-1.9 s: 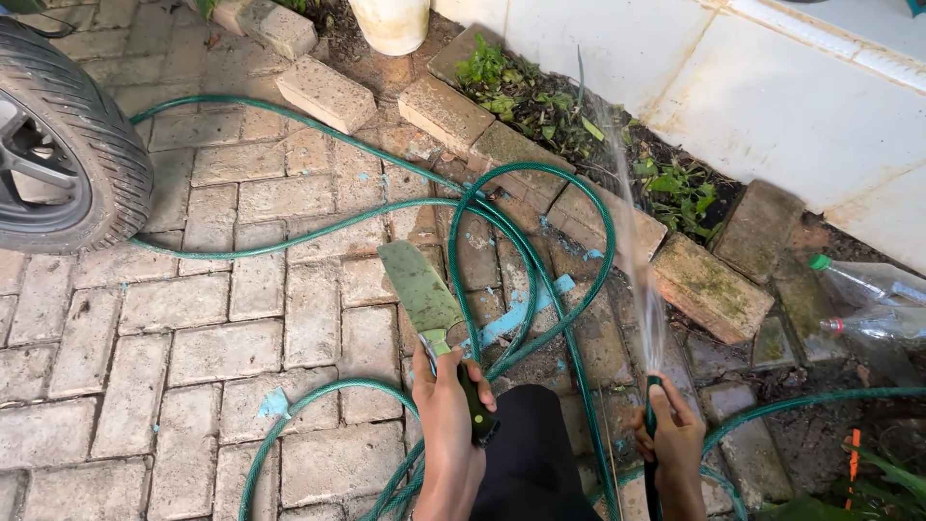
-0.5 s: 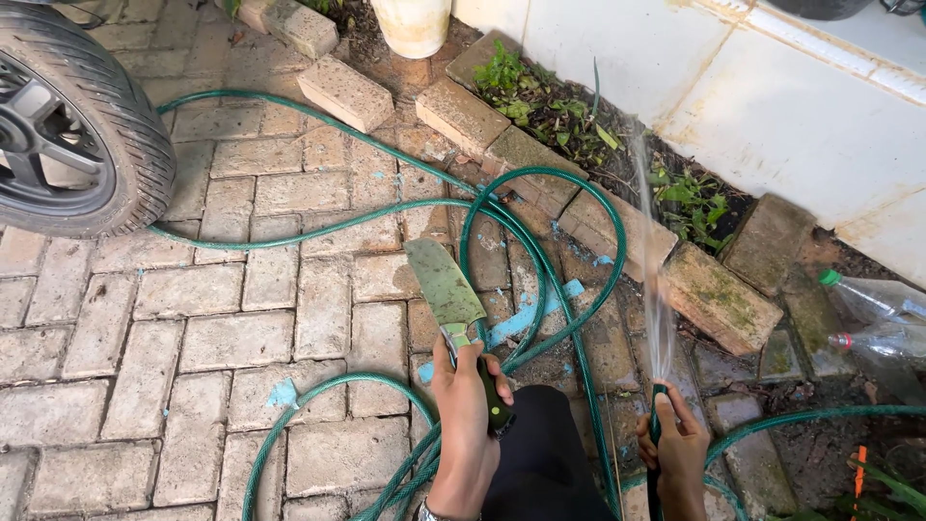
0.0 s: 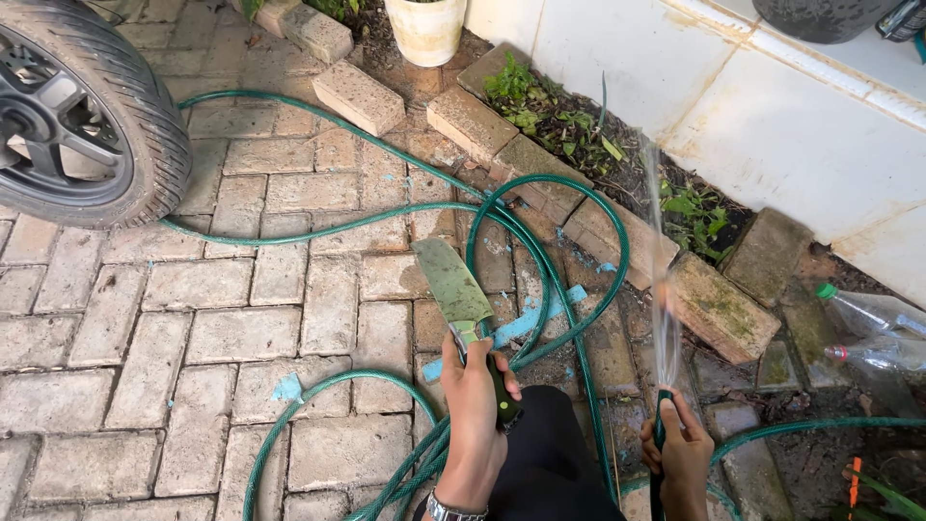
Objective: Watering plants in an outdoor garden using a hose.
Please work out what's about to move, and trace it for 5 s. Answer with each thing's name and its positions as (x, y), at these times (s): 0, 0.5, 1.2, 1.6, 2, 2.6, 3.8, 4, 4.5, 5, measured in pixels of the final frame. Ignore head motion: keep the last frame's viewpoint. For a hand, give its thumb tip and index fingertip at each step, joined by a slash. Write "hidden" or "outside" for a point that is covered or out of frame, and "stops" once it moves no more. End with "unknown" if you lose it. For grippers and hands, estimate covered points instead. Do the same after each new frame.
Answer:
large kitchen knife with black and green handle: (469, 329) (467, 327) (455, 327) (446, 326) stops
green garden hose: (663, 418) (656, 417) (653, 410) (627, 392) (613, 395) (617, 398) stops
left hand: (487, 339)/(484, 329) (485, 340)/(483, 332) (477, 340)/(474, 330) stops
right hand: (665, 403)/(663, 384) (661, 403)/(656, 383) (656, 397)/(650, 373) (628, 379)/(618, 352) (609, 381)/(597, 357) (613, 385)/(601, 363) (617, 387)/(607, 365) stops

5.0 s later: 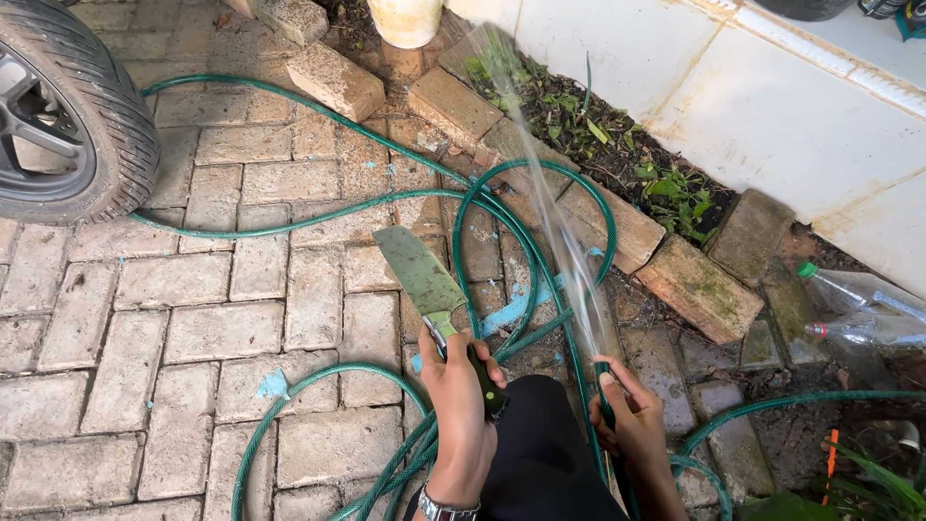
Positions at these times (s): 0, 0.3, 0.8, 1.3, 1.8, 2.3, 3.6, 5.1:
large kitchen knife with black and green handle: (438, 317) (438, 318) (437, 319) (436, 317) (438, 318) (423, 327) stops
left hand: (464, 332)/(460, 319) (464, 332)/(459, 318) (461, 332)/(457, 318) (462, 331)/(458, 317) (464, 332)/(459, 318) (446, 341)/(444, 334) (437, 346)/(436, 337) (444, 340)/(440, 333)
right hand: (604, 378)/(594, 357) (601, 378)/(591, 357) (597, 380)/(586, 359) (607, 378)/(597, 357) (611, 378)/(601, 354) (593, 378)/(582, 355) (586, 381)/(573, 358) (587, 381)/(574, 358)

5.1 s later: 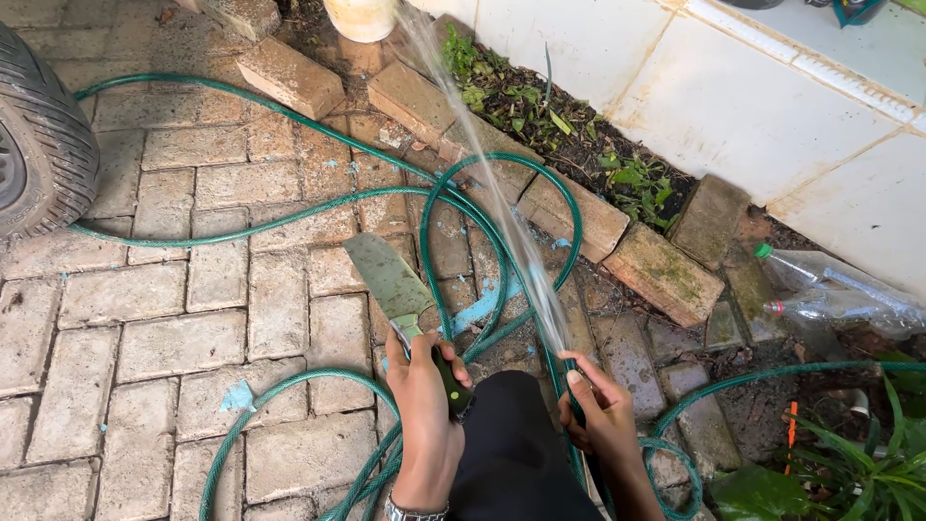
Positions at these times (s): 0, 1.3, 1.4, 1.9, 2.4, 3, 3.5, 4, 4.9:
large kitchen knife with black and green handle: (407, 321) (416, 324) (417, 324) (417, 321) (419, 322) (494, 341) (460, 332) (445, 335) (513, 361)
green garden hose: (574, 388) (578, 396) (578, 395) (580, 393) (611, 384) (642, 384) (609, 397) (598, 400) (691, 425)
left hand: (431, 333)/(427, 326) (439, 336)/(436, 331) (440, 336)/(437, 329) (440, 334)/(437, 325) (441, 335)/(437, 327) (498, 360)/(503, 343) (477, 350)/(479, 338) (466, 349)/(466, 342) (533, 389)/(525, 358)
right hand: (571, 375)/(559, 353) (576, 382)/(565, 360) (576, 381)/(565, 360) (578, 381)/(568, 358) (612, 372)/(605, 348) (644, 371)/(639, 347) (611, 384)/(605, 360) (597, 385)/(588, 364) (697, 405)/(693, 387)

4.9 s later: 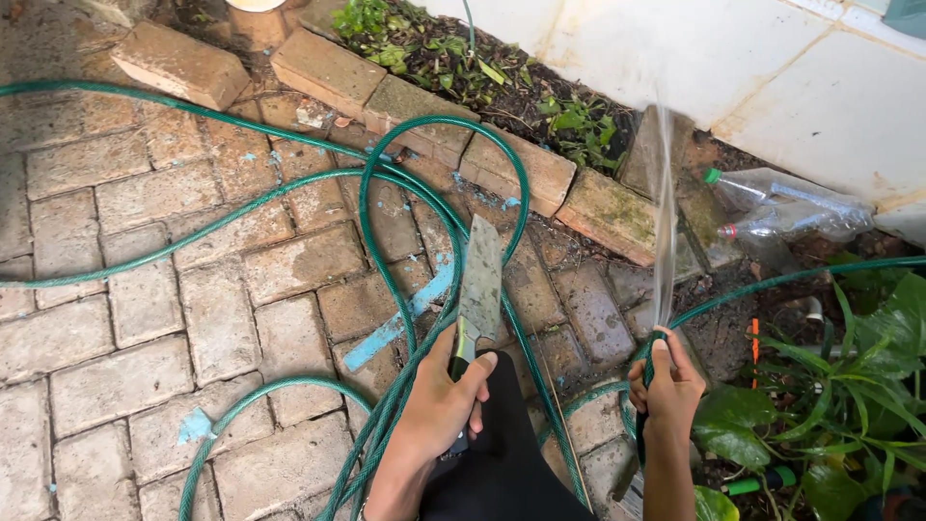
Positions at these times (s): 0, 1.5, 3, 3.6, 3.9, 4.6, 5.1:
large kitchen knife with black and green handle: (470, 330) (427, 327) (431, 331) (416, 327) (417, 326) (378, 324) (381, 332)
green garden hose: (653, 362) (548, 388) (630, 385) (610, 383) (589, 387) (550, 393) (544, 379)
left hand: (493, 357)/(483, 324) (446, 346)/(446, 338) (449, 350)/(446, 330) (434, 347)/(433, 331) (434, 346)/(436, 331) (401, 339)/(401, 328) (404, 348)/(402, 336)
right hand: (657, 342)/(652, 325) (543, 375)/(534, 355) (628, 369)/(622, 352) (609, 367)/(606, 352) (588, 371)/(583, 355) (546, 378)/(539, 362) (544, 365)/(530, 348)

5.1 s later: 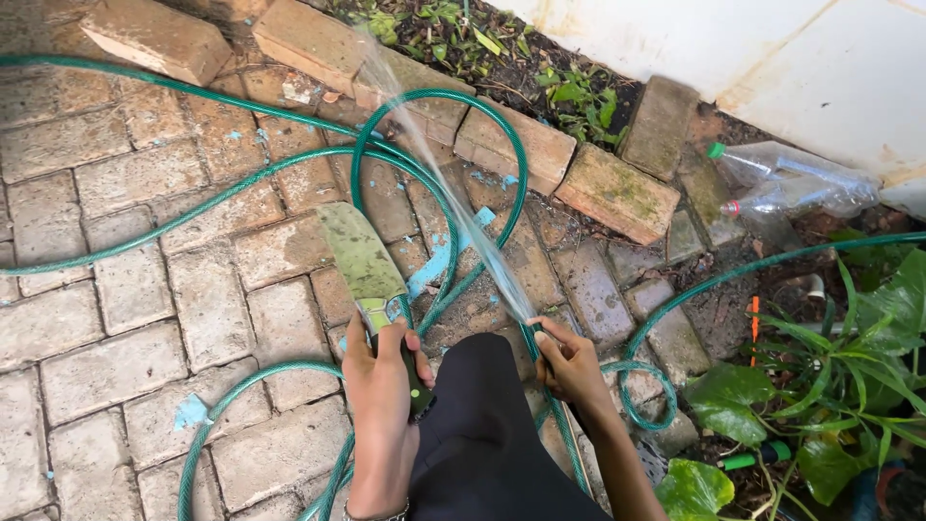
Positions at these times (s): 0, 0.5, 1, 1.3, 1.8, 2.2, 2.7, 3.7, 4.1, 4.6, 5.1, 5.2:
large kitchen knife with black and green handle: (375, 305) (380, 304) (381, 302) (381, 303) (380, 307) (390, 304) (388, 298) (360, 299) (349, 278) (341, 278) (344, 269) (339, 264)
green garden hose: (543, 350) (534, 350) (525, 358) (529, 353) (534, 344) (554, 337) (562, 323) (551, 274) (519, 208) (446, 140) (416, 156) (414, 153)
left hand: (398, 321)/(396, 310) (405, 319)/(404, 313) (407, 316)/(408, 309) (407, 317)/(407, 308) (408, 323)/(406, 315) (417, 320)/(412, 309) (415, 310)/(411, 303) (394, 301)/(383, 294) (378, 277)/(376, 272) (374, 286)/(363, 274) (374, 281)/(360, 258) (372, 282)/(359, 259)
right hand: (542, 336)/(528, 320) (530, 337)/(515, 324) (519, 344)/(504, 333) (523, 340)/(508, 327) (531, 327)/(512, 315) (547, 323)/(530, 307) (556, 308)/(537, 289) (542, 255)/(521, 240) (508, 190)/(488, 174) (430, 105)/(417, 83) (403, 131)/(392, 109) (401, 133)/(389, 112)

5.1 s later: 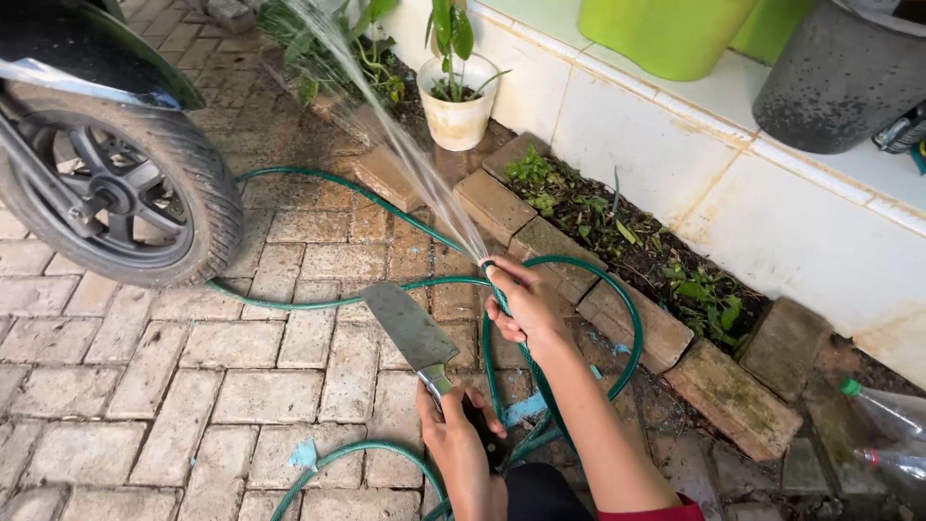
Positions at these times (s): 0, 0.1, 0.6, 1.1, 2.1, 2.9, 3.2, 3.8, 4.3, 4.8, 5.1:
green garden hose: (499, 291) (498, 289) (518, 290) (517, 292) (525, 291) (532, 294) stops
right hand: (491, 272)/(484, 257) (489, 273)/(482, 259) (510, 274)/(502, 257) (510, 273)/(506, 256) (516, 276)/(509, 258) (523, 279)/(520, 261) stops

